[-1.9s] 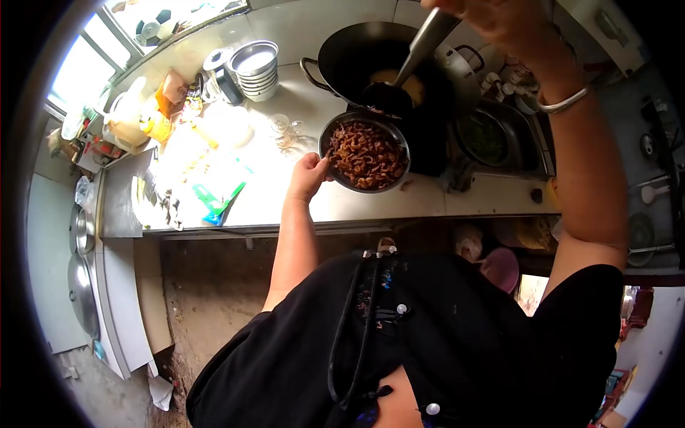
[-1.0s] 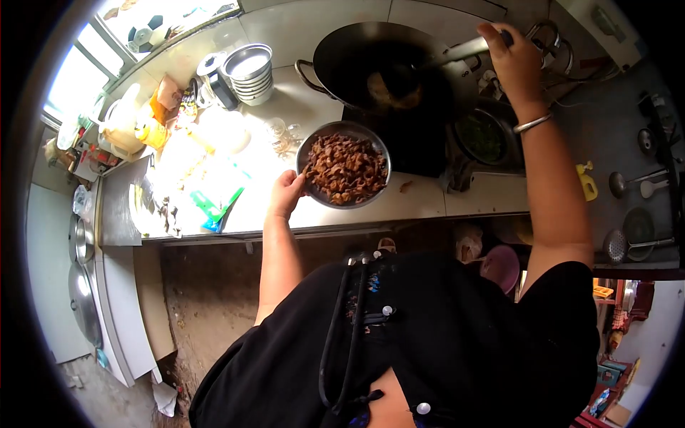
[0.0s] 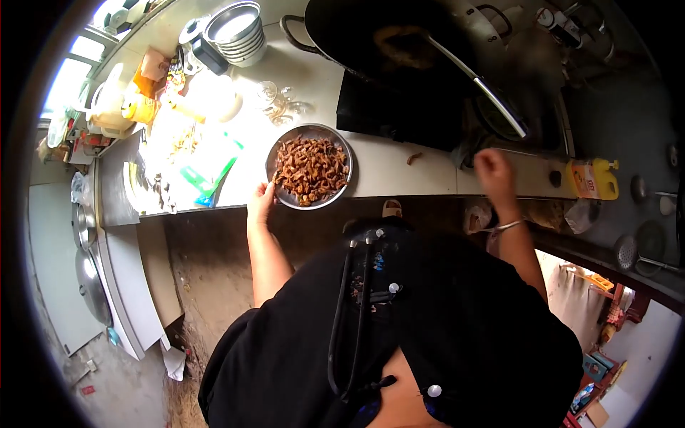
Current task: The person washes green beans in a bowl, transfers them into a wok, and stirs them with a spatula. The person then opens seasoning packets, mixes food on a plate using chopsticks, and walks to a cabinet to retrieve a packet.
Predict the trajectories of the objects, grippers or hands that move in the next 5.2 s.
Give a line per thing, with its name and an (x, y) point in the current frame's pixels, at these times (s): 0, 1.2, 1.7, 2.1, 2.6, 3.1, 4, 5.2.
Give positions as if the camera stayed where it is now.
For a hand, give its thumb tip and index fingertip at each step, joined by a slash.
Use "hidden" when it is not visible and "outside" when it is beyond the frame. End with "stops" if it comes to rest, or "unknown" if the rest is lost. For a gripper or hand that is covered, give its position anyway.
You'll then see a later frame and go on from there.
large steel basin: (505, 108) (505, 108) (505, 108) (505, 108) (490, 107) (513, 112) (517, 168) (516, 169)
cut green beans: (503, 110) (503, 110) (503, 110) (503, 110) (487, 109) (508, 116) (514, 175) (517, 173)
left hand: (273, 182)/(274, 188) (251, 207)/(251, 205) (296, 161)/(291, 168) (478, 162)/(474, 161) (487, 157)/(486, 154) (489, 152)/(487, 145) (527, 180)/(534, 148) (516, 176)/(530, 155)
right hand: (477, 160)/(479, 154) (396, 168)/(399, 169) (514, 145)/(512, 148) (527, 119)/(529, 116) (514, 122)/(509, 123) (536, 132)/(533, 132) (543, 184)/(539, 177) (531, 180)/(533, 162)

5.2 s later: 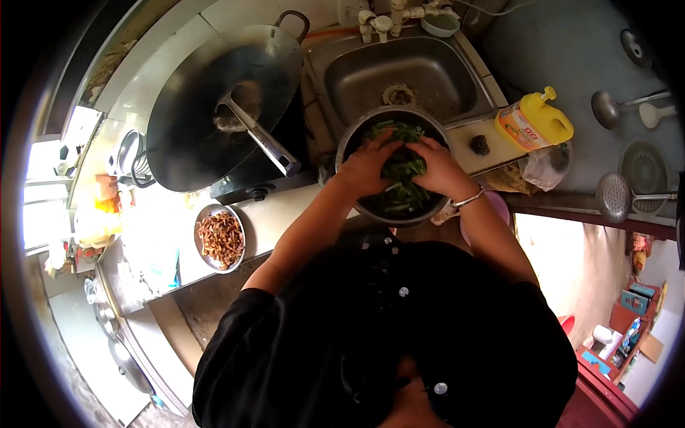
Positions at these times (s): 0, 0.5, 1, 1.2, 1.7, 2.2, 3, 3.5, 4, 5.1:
long metal spatula: (253, 128) (253, 128) (232, 98) (236, 95) (221, 229) (244, 216) (248, 220) stops
cut green beans: (400, 169) (393, 169) (393, 169) (393, 169) (393, 169) (393, 169) (396, 166) (398, 155) (395, 151) (365, 70)
left hand: (388, 178)/(398, 145) (377, 184)/(384, 162) (316, 225)/(313, 221) (284, 241)/(282, 239) (278, 289)/(277, 287) (277, 286)/(277, 283) (381, 201)/(389, 155) (385, 185)/(388, 138) (404, 197)/(383, 137) (370, 128)/(332, 44)
right hand: (416, 172)/(412, 149) (303, 180)/(292, 141) (288, 126)/(278, 122) (311, 121)/(298, 113) (268, 222)/(255, 224) (293, 212)/(288, 202) (412, 197)/(413, 144) (411, 176)/(412, 141) (399, 144)/(408, 143) (358, 47)/(354, 55)

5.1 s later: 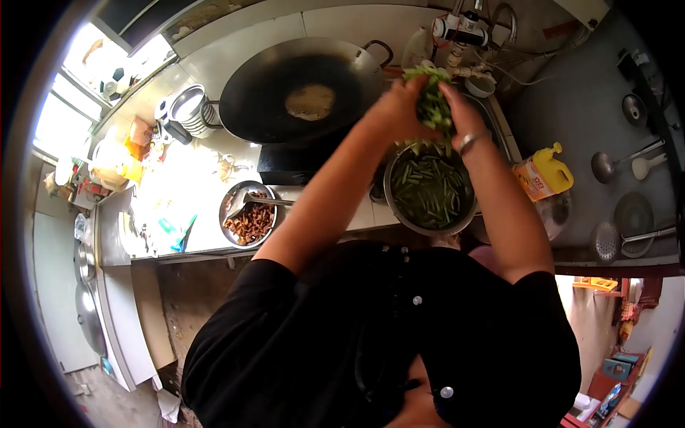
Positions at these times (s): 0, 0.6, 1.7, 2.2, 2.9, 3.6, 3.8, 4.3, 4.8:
cut green beans: (431, 102) (309, 103) stops
left hand: (435, 137)/(425, 73) (283, 47)/(274, 38) (418, 205)/(421, 160) (418, 219)/(418, 185) (437, 201)/(442, 160) (439, 168)/(447, 127) (404, 91)/(401, 50) (323, 83)/(319, 67) (413, 204)/(423, 181)
right hand: (442, 80)/(431, 86) (370, 61)/(368, 53) (431, 172)/(434, 154) (421, 188)/(423, 191) (452, 157)/(448, 159) (454, 123)/(450, 125) (403, 45)/(404, 46) (401, 96)/(400, 95) (430, 172)/(431, 162)

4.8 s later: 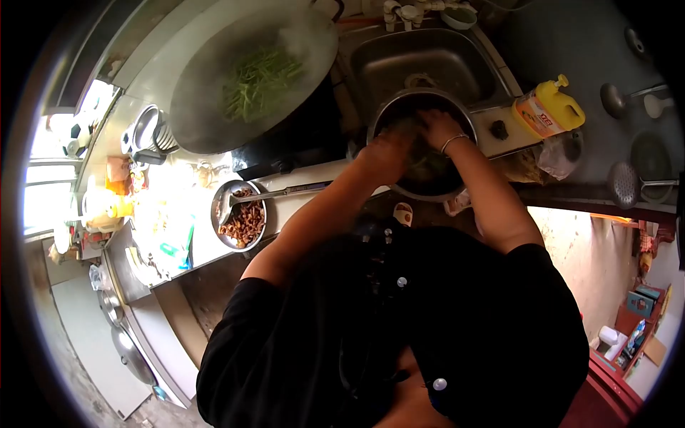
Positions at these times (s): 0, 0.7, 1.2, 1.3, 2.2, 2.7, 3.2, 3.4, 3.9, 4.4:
left hand: (406, 168)/(413, 140) (406, 177)/(403, 158) (435, 155)/(436, 139) (435, 154)/(440, 144) (319, 224)/(318, 222) (388, 168)/(391, 162) (401, 180)/(401, 175) (401, 166)/(401, 165) (272, 93)/(268, 79) (200, 225)/(199, 229)
right hand: (420, 124)/(419, 113) (408, 147)/(400, 153) (427, 121)/(415, 123) (429, 121)/(418, 122) (409, 95)/(415, 95) (422, 145)/(424, 138) (414, 176)/(409, 175) (411, 159)/(405, 163) (252, 63)/(251, 51) (318, 171)/(319, 169)

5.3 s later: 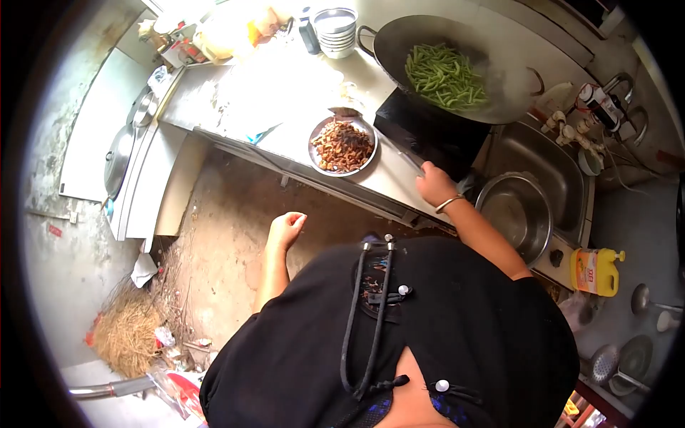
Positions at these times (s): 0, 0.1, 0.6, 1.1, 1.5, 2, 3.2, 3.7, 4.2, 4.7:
long metal spatula: (390, 143) (390, 138) (463, 82) (470, 89) (453, 59) (495, 104) (470, 76) (505, 85) (512, 77) (464, 62)
left hand: (304, 217)/(302, 217) (306, 226)/(304, 225) (309, 221)/(307, 217) (281, 199)/(281, 195) (281, 192)/(281, 188) (292, 196)/(292, 192) (368, 58)/(364, 44) (367, 59)/(362, 43) (362, 62)/(359, 45) (361, 67)/(360, 50)
right hand: (420, 178)/(426, 172) (423, 181)/(428, 182) (510, 167)/(502, 161) (508, 132)/(511, 111) (477, 100)/(480, 84) (550, 147)/(545, 119) (514, 105)/(512, 96) (530, 104)/(530, 105) (571, 87)/(569, 80) (498, 83)/(502, 75)

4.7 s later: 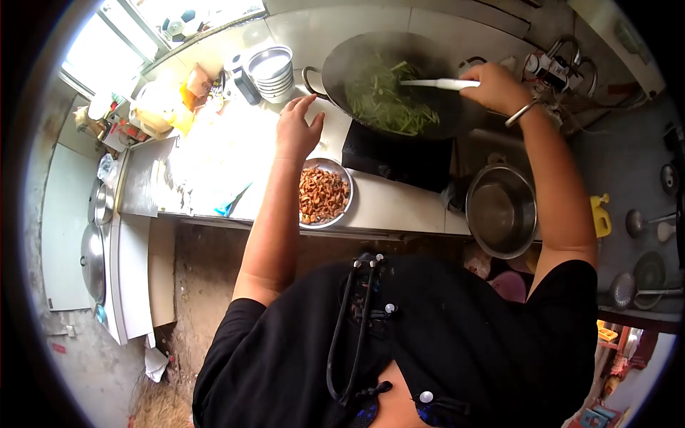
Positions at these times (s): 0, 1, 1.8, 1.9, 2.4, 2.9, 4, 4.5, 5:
long metal spatula: (426, 82) (464, 73) (428, 80) (424, 76) (427, 91) (435, 104) (439, 108) stops
green and white seasoning packet: (230, 194) (230, 194) (230, 194) (230, 194) (230, 194) (230, 194) (233, 185) (223, 162) (270, 186)
left hand: (321, 113)/(314, 95) (305, 136)/(302, 122) (305, 142)/(303, 129) (306, 142)/(303, 129) (278, 169)/(276, 158) (241, 225)/(238, 220) (221, 186)/(218, 186) (221, 160)/(221, 159) (262, 170)/(264, 165)
right hand: (464, 95)/(464, 84) (482, 80)/(482, 74) (470, 87)/(476, 89) (476, 80)/(475, 76) (482, 104)/(475, 91) (459, 155)/(450, 129) (409, 222)/(405, 201) (348, 227)/(343, 215) (297, 210)/(293, 207)

